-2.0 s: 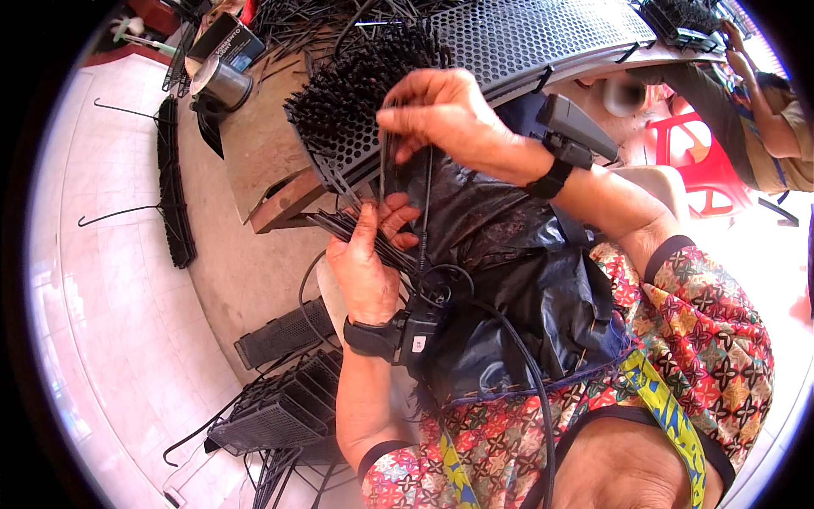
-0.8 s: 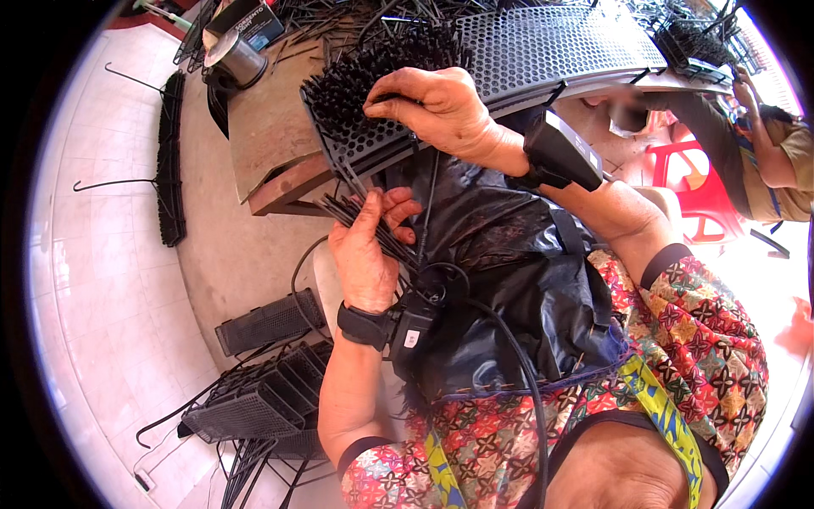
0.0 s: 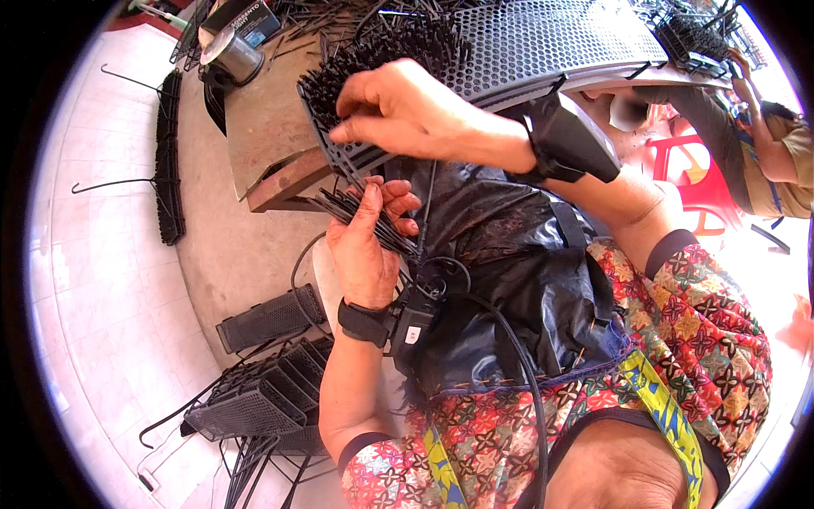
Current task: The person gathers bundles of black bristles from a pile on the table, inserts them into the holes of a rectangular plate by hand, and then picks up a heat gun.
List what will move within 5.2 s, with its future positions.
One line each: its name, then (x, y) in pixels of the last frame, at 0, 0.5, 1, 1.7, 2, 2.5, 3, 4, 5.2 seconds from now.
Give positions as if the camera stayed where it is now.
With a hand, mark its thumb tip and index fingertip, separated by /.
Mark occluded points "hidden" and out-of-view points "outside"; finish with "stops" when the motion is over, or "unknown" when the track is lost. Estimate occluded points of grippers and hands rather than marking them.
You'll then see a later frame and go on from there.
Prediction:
bundle of black bristles: (376, 229) (380, 214) (375, 228) (378, 227) (378, 227) (379, 229) (385, 223) (399, 209) (364, 214)
left hand: (369, 186)/(381, 183) (395, 193)/(410, 184) (362, 186)/(380, 178) (365, 186)/(380, 178) (365, 187)/(379, 179) (367, 187)/(382, 181) (338, 189)/(361, 174) (412, 196)/(441, 193) (369, 200)/(384, 194)
right hand: (339, 136)/(351, 117) (371, 154)/(359, 138) (341, 88)/(334, 62) (317, 112)/(300, 96) (321, 120)/(306, 106) (343, 146)/(319, 130) (369, 240)/(334, 209) (385, 184)/(388, 181) (366, 91)/(363, 78)

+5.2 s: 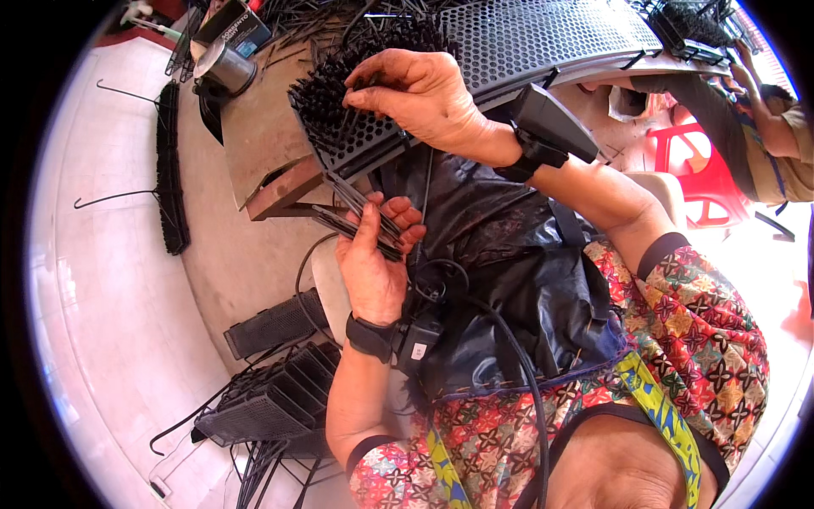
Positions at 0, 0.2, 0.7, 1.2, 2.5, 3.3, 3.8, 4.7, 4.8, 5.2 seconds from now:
bundle of black bristles: (361, 220) (362, 220) (364, 222) (368, 215) (366, 223) (385, 215) (398, 201) (407, 190) stops
left hand: (366, 206)/(380, 199) (366, 206)/(380, 198) (364, 203)/(377, 194) (371, 201)/(389, 190) (371, 199)/(386, 192) (407, 196)/(428, 190) (401, 171)/(407, 167) (413, 184)/(418, 169) (413, 182)/(420, 170) (412, 182)/(420, 177)
right hand: (354, 99)/(352, 86) (347, 116)/(342, 102) (316, 124)/(311, 113) (338, 158)/(350, 135) (330, 113)/(337, 103) (394, 164)/(403, 163) (377, 80)/(375, 68) (342, 101)/(343, 87) (345, 103)/(349, 89) (394, 147)/(403, 130)

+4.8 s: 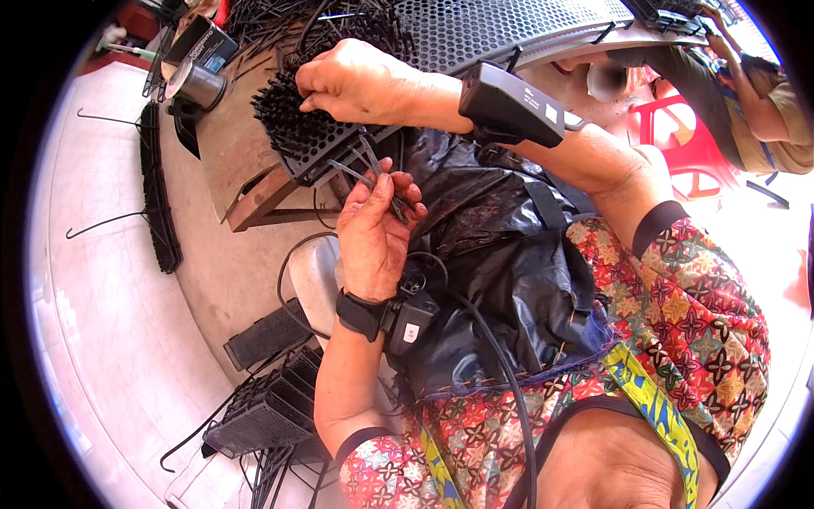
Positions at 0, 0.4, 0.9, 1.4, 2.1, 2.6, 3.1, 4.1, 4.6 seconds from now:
bundle of black bristles: (379, 186) (378, 186) (380, 193) (382, 192) (391, 193) (399, 185) hidden hidden hidden
left hand: (380, 179)/(388, 166) (378, 179)/(388, 173) (368, 176)/(387, 174) (375, 176)/(392, 172) (385, 175)/(403, 171) (407, 181)/(432, 179) (398, 169)/(412, 158) (398, 169)/(412, 159) (392, 175)/(405, 162)
right hand: (305, 108)/(309, 94) (356, 146)/(366, 128) (375, 44)/(375, 32) (351, 79)/(347, 67) (346, 109)/(356, 94) (371, 153)/(372, 148) (353, 57)/(354, 50) (322, 105)/(314, 90) (350, 98)/(350, 84)

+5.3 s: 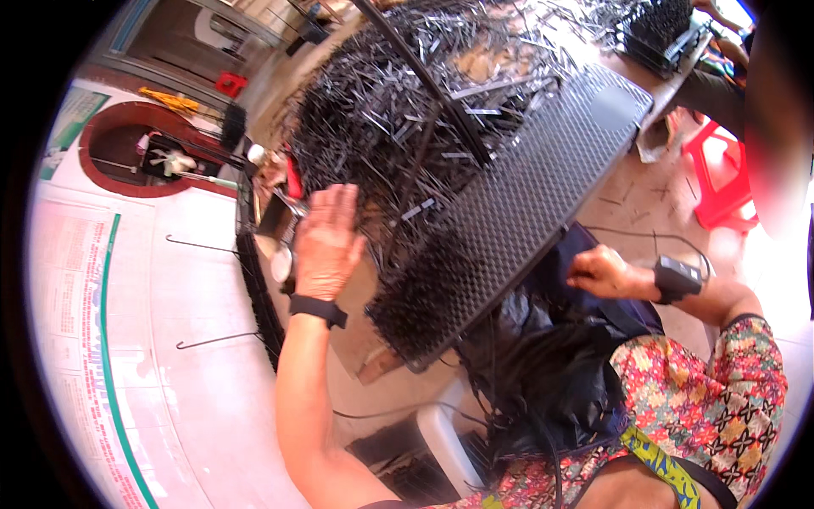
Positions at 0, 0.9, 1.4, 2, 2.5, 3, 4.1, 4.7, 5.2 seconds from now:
left hand: (356, 236)/(351, 185) (425, 247)/(454, 200) (422, 252)/(430, 211) (402, 237)/(384, 223) (400, 229)/(348, 206) (384, 249)/(345, 198) (363, 228)/(353, 216) (313, 236)/(305, 214) (299, 193)/(277, 169)
right hand: (571, 283)/(569, 277) (585, 307)/(585, 301) (588, 303)/(588, 296) (585, 308)/(586, 303) (583, 316)/(583, 309) (574, 317)/(577, 310) (574, 317)/(580, 309) (595, 307)/(598, 297) (607, 329)/(612, 315)

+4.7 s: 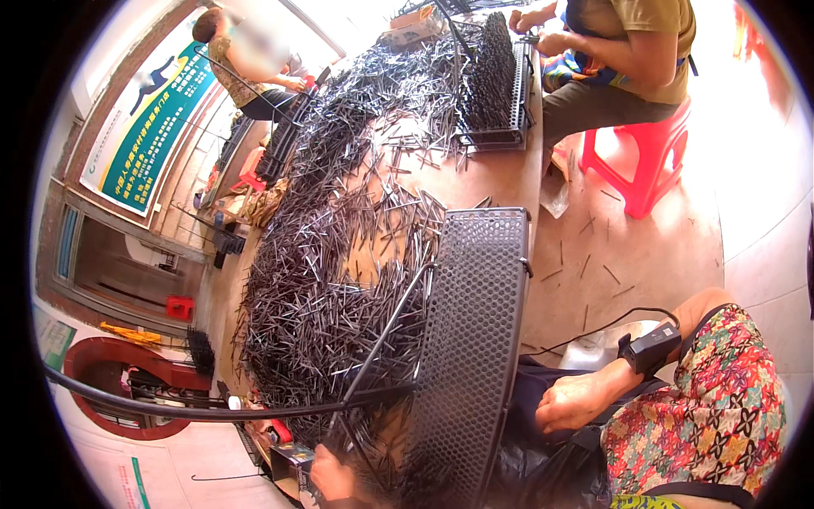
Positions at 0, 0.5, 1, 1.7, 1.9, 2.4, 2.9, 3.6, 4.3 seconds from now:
bundle of black bristles: hidden (301, 452) (308, 465) (340, 479) (379, 492) (500, 465) (510, 462) (511, 467) (513, 468)
left hand: (338, 463)/(323, 453) (312, 447)/(285, 437) (289, 448)/(297, 448) (310, 467)/(317, 468) (360, 480)/(359, 475) (521, 462)/(510, 447) (529, 454)/(509, 442) (521, 461)/(502, 448) (526, 465)/(504, 451)
right hand: (549, 433)/(550, 423) (561, 448)/(562, 434) (541, 414)/(542, 404) (504, 402)/(505, 400) (482, 430)/(483, 424) (458, 442)/(445, 432) (448, 435)/(453, 435) (443, 425)/(439, 422) (449, 442)/(431, 443)

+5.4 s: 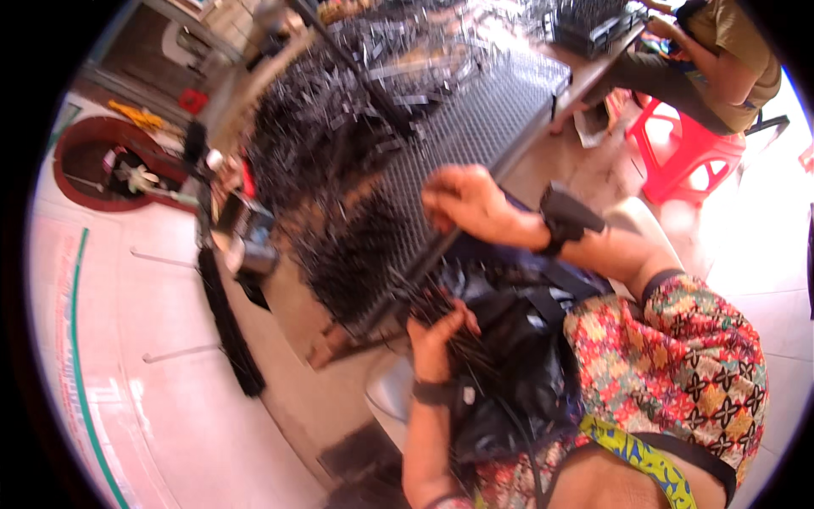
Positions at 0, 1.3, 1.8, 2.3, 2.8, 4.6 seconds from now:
bundle of black bristles: (448, 328) (438, 331) (438, 343) (443, 341) (442, 338) (439, 330)
right hand: (422, 203)/(421, 206) (411, 268)/(409, 263) (361, 246)/(356, 236) (372, 273)/(364, 261) (365, 227)/(364, 220) (362, 259)/(359, 248)

